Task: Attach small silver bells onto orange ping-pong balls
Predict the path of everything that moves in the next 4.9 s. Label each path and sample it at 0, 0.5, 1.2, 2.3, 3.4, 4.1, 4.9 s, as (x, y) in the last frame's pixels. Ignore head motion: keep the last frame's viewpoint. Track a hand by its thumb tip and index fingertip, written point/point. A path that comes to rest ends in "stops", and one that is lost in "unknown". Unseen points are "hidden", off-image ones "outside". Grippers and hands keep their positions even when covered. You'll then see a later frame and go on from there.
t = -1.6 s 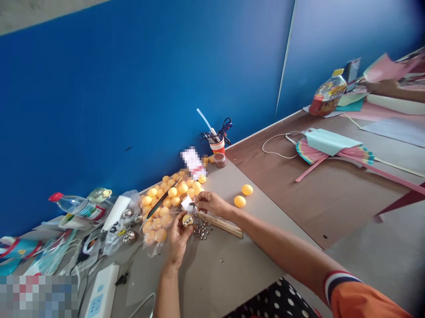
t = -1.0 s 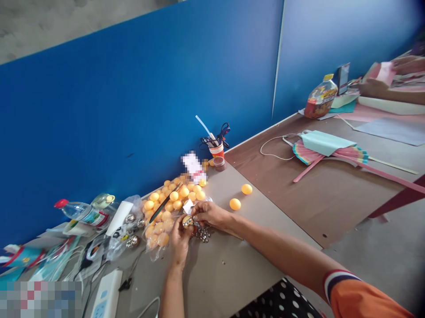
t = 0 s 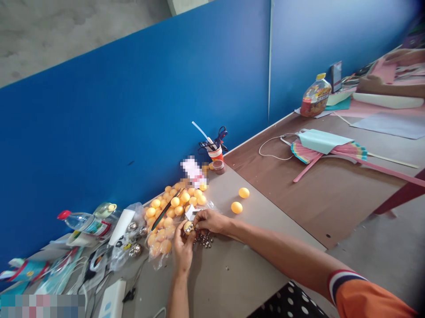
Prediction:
silver-studded orange ping-pong ball: (189, 228) (190, 228) (182, 228) (185, 228) (188, 228) (189, 228) (179, 225)
left hand: (193, 230)/(187, 220) (196, 230)/(188, 221) (185, 228)/(179, 220) (190, 229)/(184, 221) (194, 229)/(187, 221) (194, 230)/(187, 222) (177, 229)/(176, 219)
right hand: (196, 228)/(195, 228) (197, 229)/(197, 228) (206, 238)/(203, 238) (197, 221)/(195, 222) (197, 229)/(193, 230) (199, 226)/(198, 225) (211, 229)/(209, 224)

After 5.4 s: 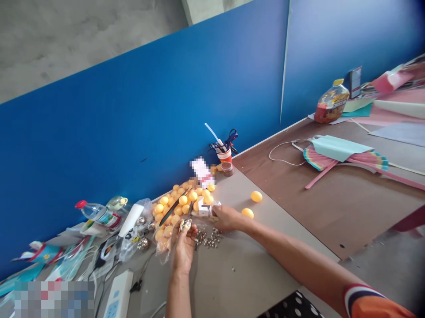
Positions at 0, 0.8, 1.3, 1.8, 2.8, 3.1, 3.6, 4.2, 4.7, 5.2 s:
silver-studded orange ping-pong ball: (186, 225) (182, 228) (180, 229) (180, 229) (181, 231) (180, 232) (180, 233) (179, 234) (177, 230) (180, 228)
wooden-handled hammer: hidden (216, 221) (211, 223) (213, 225) (211, 223) (210, 223) (210, 229) (211, 228) (212, 213) (217, 212)
left hand: (187, 226)/(184, 220) (180, 227)/(180, 220) (173, 225)/(179, 221) (173, 225)/(180, 222) (174, 225)/(180, 223) (174, 226)/(180, 225) (173, 226)/(178, 225) (172, 226)/(178, 224) (170, 227)/(176, 222) (177, 228)/(177, 222)
right hand: (217, 226)/(214, 218) (209, 223)/(207, 225) (204, 227)/(203, 228) (208, 231)/(204, 230) (210, 226)/(208, 227) (211, 229)/(210, 229) (212, 231)/(211, 231) (213, 231)/(212, 230) (213, 214)/(209, 213) (216, 214)/(212, 207)

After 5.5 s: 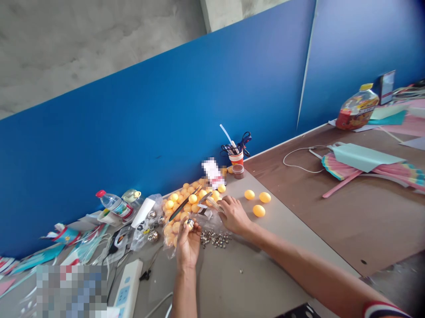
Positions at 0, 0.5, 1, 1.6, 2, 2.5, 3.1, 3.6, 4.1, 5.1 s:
silver-studded orange ping-pong ball: (189, 224) (189, 224) (189, 224) (191, 224) (192, 224) (193, 222) (200, 221) (204, 221) stops
left hand: (187, 223)/(187, 218) (186, 221)/(188, 217) (185, 221)/(188, 217) (186, 221)/(189, 215) (188, 222)/(190, 215) (190, 222)/(190, 214) (196, 223)/(195, 214) (202, 224)/(202, 216) (204, 224)/(203, 217) (208, 224)/(206, 219)
right hand: (222, 213)/(217, 206) (218, 239)/(218, 241) (216, 228)/(212, 233) (216, 229)/(213, 232) (216, 229)/(212, 233) (214, 225)/(212, 226) (211, 226)/(209, 226) (208, 228)/(208, 228) unknown

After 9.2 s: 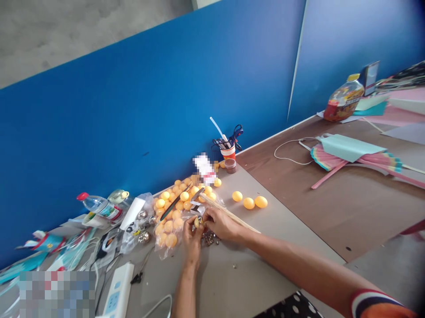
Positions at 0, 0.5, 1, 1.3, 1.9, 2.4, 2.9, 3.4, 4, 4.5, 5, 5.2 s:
silver-studded orange ping-pong ball: (198, 222) (187, 219) (190, 219) (189, 220) (190, 218) (195, 218) (198, 218) (199, 219) (190, 217) (191, 218) (195, 218) (195, 219)
left hand: (202, 223)/(197, 217) (187, 220)/(186, 217) (190, 220)/(189, 217) (189, 220)/(189, 216) (187, 221)/(187, 211) (194, 221)/(193, 213) (198, 222)/(197, 213) (201, 222)/(199, 214) (189, 220)/(189, 214) (191, 221)/(190, 214) (196, 222)/(192, 215) (197, 222)/(192, 216)
right hand: (209, 223)/(206, 224) (210, 224)/(207, 226) (213, 232)/(212, 238) (214, 228)/(209, 231) (205, 220)/(205, 220) (202, 221)/(202, 220) (205, 221)/(202, 224) (206, 221)/(207, 220) (211, 244)/(208, 245) (208, 233)/(204, 237) (201, 223)/(203, 224) (201, 223)/(204, 224)

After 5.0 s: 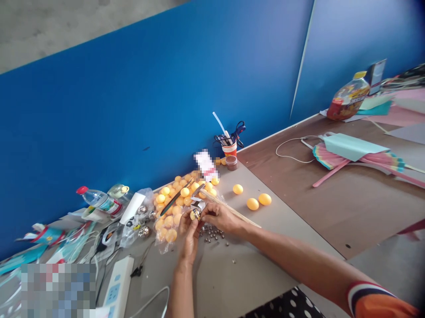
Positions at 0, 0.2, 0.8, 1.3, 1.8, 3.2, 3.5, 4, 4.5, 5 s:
right hand: (201, 218)/(204, 220) (202, 219)/(205, 220) (203, 220)/(203, 222) (206, 218)/(206, 220) (204, 218)/(207, 219) (204, 223)/(206, 224) (214, 244)/(209, 245) (211, 240)/(208, 237) (210, 229)/(208, 232) (209, 223)/(209, 222)

